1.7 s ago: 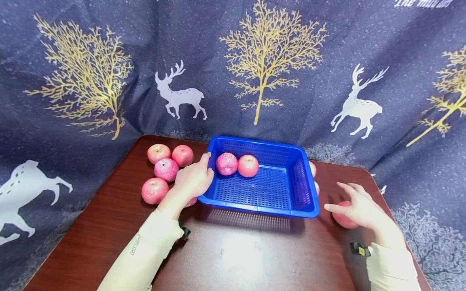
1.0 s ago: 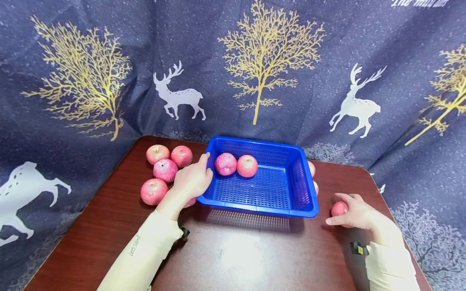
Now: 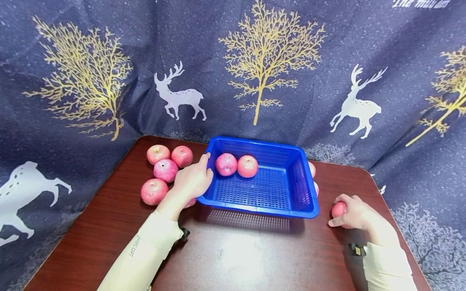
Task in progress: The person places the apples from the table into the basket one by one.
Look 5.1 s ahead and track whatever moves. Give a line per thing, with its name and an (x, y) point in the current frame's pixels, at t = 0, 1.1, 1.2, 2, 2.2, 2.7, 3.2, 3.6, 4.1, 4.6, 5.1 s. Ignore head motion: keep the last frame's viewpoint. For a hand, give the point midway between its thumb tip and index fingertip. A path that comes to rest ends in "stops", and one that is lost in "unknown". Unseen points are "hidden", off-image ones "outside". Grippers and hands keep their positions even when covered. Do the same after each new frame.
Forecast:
red apple: (344, 215) (343, 213) (342, 212) (336, 188) (332, 180) (326, 167) (315, 156) (303, 149) (289, 146) (277, 147) (272, 152)
right hand: (333, 216) (333, 211) (333, 211) (327, 183) (323, 176) (316, 165) (305, 154) (293, 147) (280, 146) (268, 147) (264, 154)

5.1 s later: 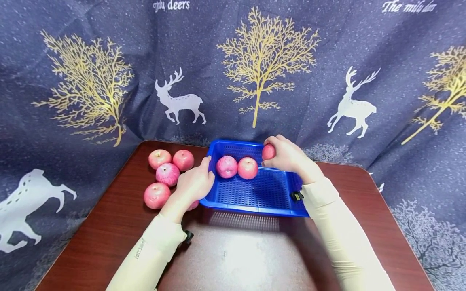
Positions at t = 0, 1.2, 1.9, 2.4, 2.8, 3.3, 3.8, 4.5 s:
red apple: (271, 154) (269, 165) (269, 167) (268, 168) stops
right hand: (263, 155) (260, 168) (261, 169) (260, 172) stops

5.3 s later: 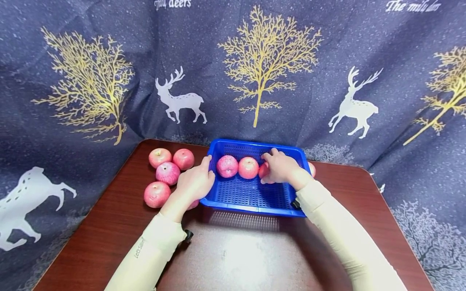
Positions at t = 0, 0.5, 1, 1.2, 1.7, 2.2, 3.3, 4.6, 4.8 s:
right hand: (261, 170) (269, 159) (287, 149) (297, 148) (313, 149) (318, 154) (312, 156) (302, 163) (301, 164)

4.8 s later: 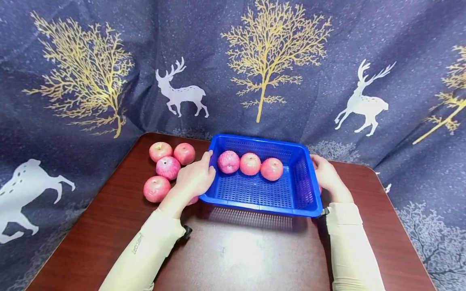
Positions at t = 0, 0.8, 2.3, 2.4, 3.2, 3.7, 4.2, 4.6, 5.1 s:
red apple with yellow-green top: (315, 167) (315, 166) (324, 163) (326, 162) (329, 153) (322, 152) (319, 154) (316, 154) (300, 151)
right hand: (305, 161) (307, 161) (322, 158) (323, 157) (327, 146) (319, 147) (315, 149) (312, 150) (295, 147)

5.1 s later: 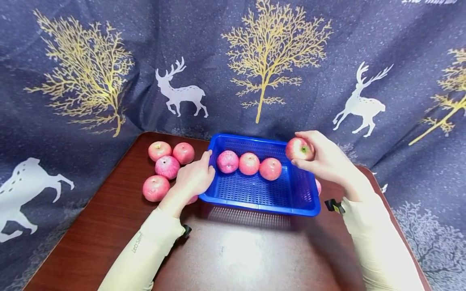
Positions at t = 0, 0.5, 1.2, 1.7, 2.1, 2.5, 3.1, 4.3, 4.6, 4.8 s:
red apple with yellow-green top: (299, 151) (273, 154) (246, 167) (236, 180) (231, 184) (228, 183) stops
right hand: (294, 148) (268, 152) (240, 167) (231, 181) (227, 185) (223, 185) (220, 188) (235, 179) (243, 173) (250, 168)

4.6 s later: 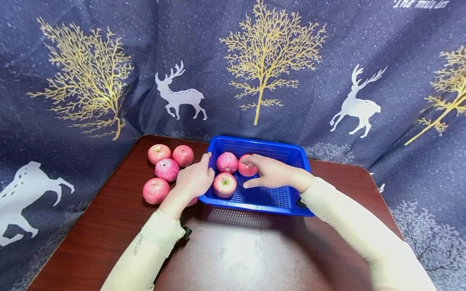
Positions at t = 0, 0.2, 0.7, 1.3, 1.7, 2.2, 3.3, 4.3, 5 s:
right hand: (242, 174) (249, 169) (269, 160) (295, 156) (308, 154) (322, 156) (324, 167) (317, 175) (308, 180)

